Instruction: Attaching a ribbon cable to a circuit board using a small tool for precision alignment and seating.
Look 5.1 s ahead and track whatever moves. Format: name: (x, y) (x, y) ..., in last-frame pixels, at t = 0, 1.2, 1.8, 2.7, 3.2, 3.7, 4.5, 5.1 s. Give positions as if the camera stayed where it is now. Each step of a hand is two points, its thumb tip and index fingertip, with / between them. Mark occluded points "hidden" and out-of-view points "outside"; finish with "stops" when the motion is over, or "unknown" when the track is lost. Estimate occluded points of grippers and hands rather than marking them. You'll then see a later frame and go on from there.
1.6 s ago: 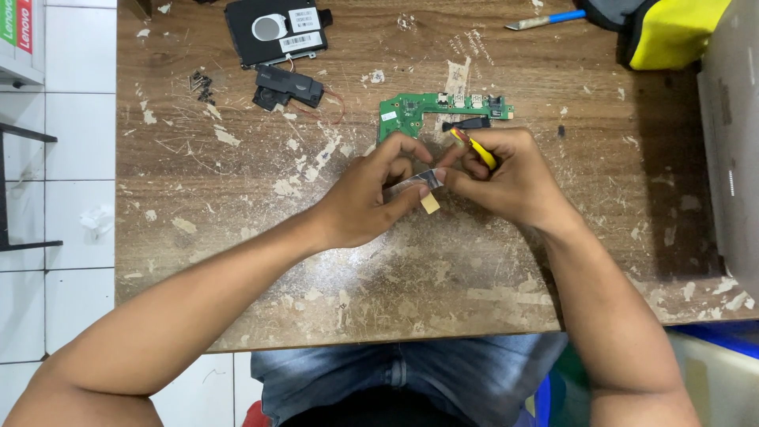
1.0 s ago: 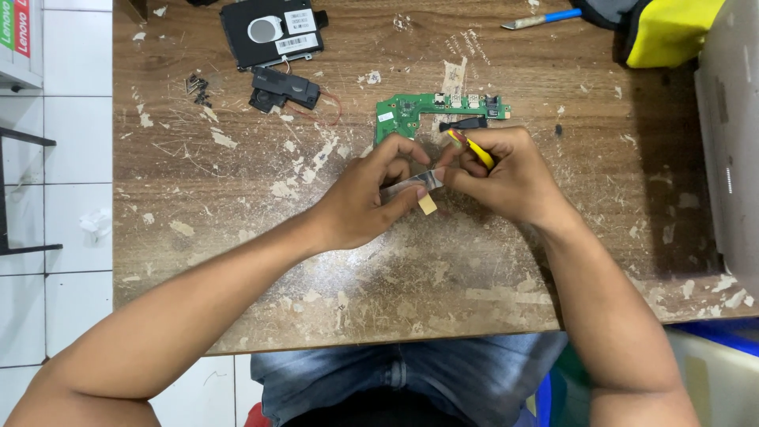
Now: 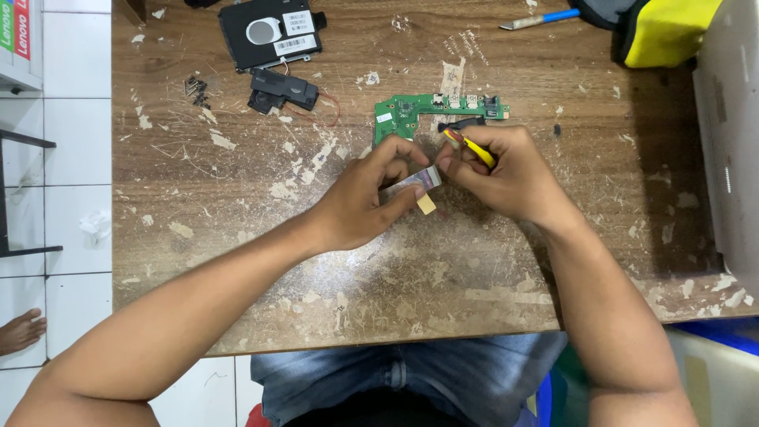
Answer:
left hand: (416, 192)/(423, 164) (418, 193)/(425, 167) (420, 194)/(427, 168) (419, 194)/(426, 170) (418, 193)/(425, 169) (419, 192)/(425, 167) (417, 184)/(428, 166) (405, 175)/(430, 175)
right hand: (440, 168)/(449, 176) (440, 172)/(473, 182) (437, 172)/(475, 183) (440, 170)/(471, 181) (440, 171)/(474, 184) (436, 167)/(469, 181) (438, 154)/(449, 169) (450, 160)/(471, 182)

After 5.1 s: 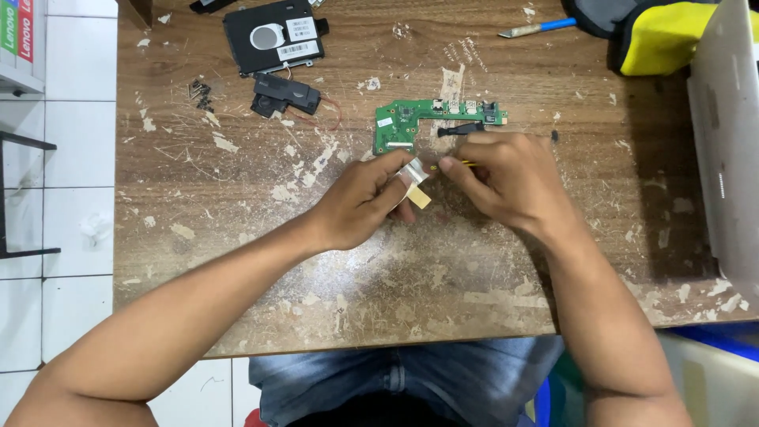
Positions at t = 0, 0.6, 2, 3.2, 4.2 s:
small yellow tool: (464, 164) (456, 168) (478, 158) (476, 148) (472, 153)
left hand: (405, 179)/(430, 179) (406, 183)/(430, 181) (403, 183)/(429, 183) (405, 190)/(425, 197) (403, 188)/(427, 190)
right hand: (450, 164)/(470, 186) (430, 167)/(459, 188) (447, 159)/(477, 180) (446, 152)/(472, 169) (440, 156)/(466, 173)

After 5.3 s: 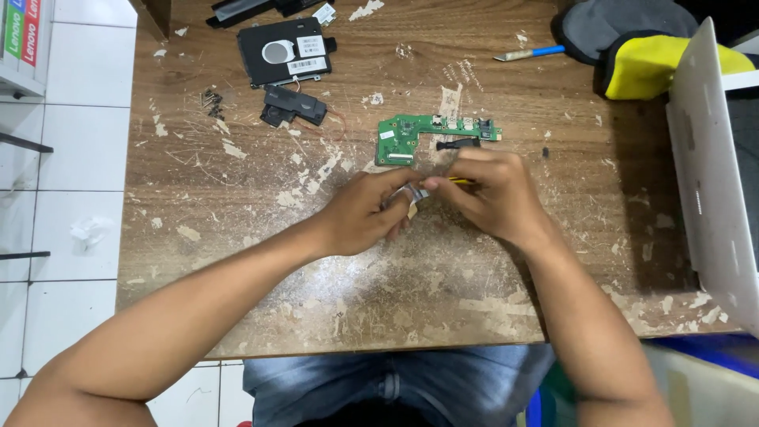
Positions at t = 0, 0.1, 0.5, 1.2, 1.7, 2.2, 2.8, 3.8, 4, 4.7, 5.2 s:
small yellow tool: (457, 180) (455, 179) (457, 184) (462, 168) (467, 167) (462, 179) (461, 182) (480, 163) (458, 177) (471, 180) (462, 184)
right hand: (428, 174)/(446, 193) (424, 175)/(441, 190) (422, 186)/(440, 197) (430, 171)/(447, 180) (435, 168)/(449, 180) (432, 177)/(449, 191) (427, 188)/(445, 198) (445, 168)/(463, 179) (431, 182)/(448, 192) (438, 188)/(454, 195) (438, 193)/(455, 197)

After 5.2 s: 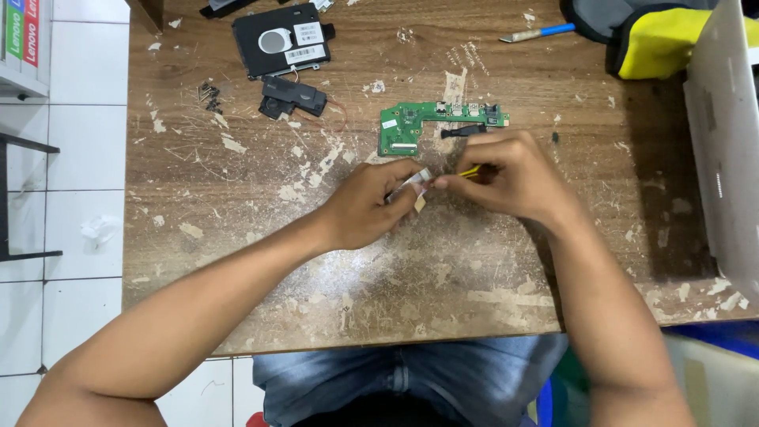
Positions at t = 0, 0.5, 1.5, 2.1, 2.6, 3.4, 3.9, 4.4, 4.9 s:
flat ribbon cable: (413, 183) (415, 181) (412, 178) (411, 182) (421, 191) (423, 189) (423, 188) (424, 188) (429, 184)
left hand: (412, 190)/(433, 188) (411, 190)/(430, 188) (414, 182)/(431, 149) (421, 185)/(431, 163) (423, 184)/(434, 180) (420, 185)/(433, 181) (420, 185)/(432, 183) (419, 184)/(435, 181) (420, 182)/(435, 177)
right hand: (442, 183)/(460, 187) (442, 175)/(461, 181) (435, 189)/(434, 181) (438, 190)/(437, 187) (446, 187)/(446, 187) (442, 188)/(437, 187) (441, 188)/(443, 186) (442, 188)/(444, 186) (458, 186)/(453, 185)

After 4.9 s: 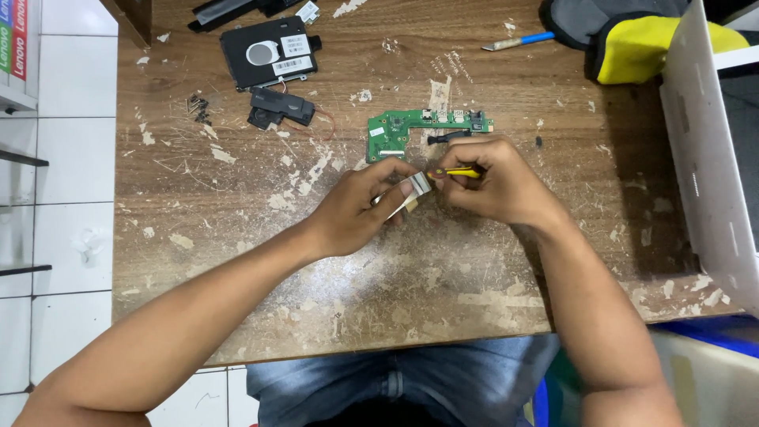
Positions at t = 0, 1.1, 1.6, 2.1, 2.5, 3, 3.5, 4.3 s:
small yellow tool: (459, 172) (469, 159) (461, 169) (453, 179) (456, 174) (459, 161) (477, 151) (469, 157)
right hand: (444, 191)/(440, 189) (439, 170)/(454, 176) (432, 178)/(447, 186) (428, 187)/(444, 193) (428, 178)/(446, 188) (428, 168)/(445, 178) (441, 158)/(456, 170) (434, 162)/(449, 175)

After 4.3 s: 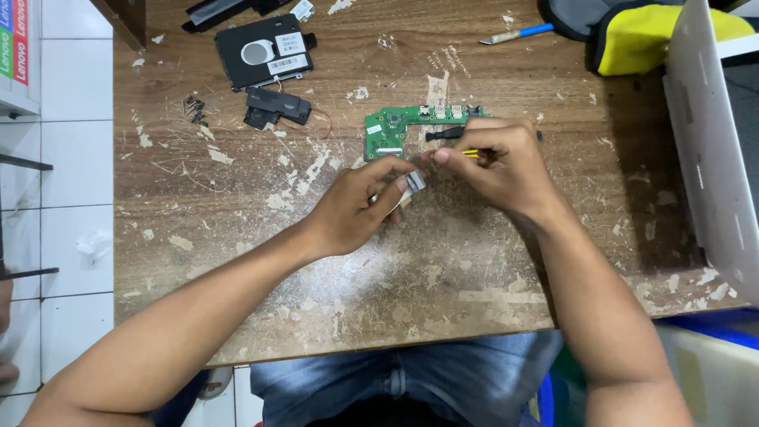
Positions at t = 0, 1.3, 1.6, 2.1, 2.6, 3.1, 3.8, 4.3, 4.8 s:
flat ribbon cable: (412, 186) (409, 184) (413, 188) (405, 207) (409, 204) (415, 207) (408, 206) (408, 205) (405, 187)
small yellow tool: (467, 153) (456, 162) (473, 152) (460, 177) (461, 175) (464, 166) (438, 180) (456, 172) (452, 161)
left hand: (400, 185)/(420, 177) (399, 184)/(418, 173) (402, 184)/(421, 175) (403, 190)/(419, 179) (404, 188)/(416, 164) (410, 198)/(419, 183) (406, 190)/(414, 189) (402, 193)/(408, 196) (393, 180)/(405, 172)
right hand: (432, 158)/(448, 171) (428, 166)/(444, 180) (438, 156)/(457, 172) (424, 193)/(430, 191) (429, 191)/(431, 188) (441, 181)/(437, 179) (436, 178)/(443, 197) (422, 170)/(439, 184) (419, 161)/(431, 169)

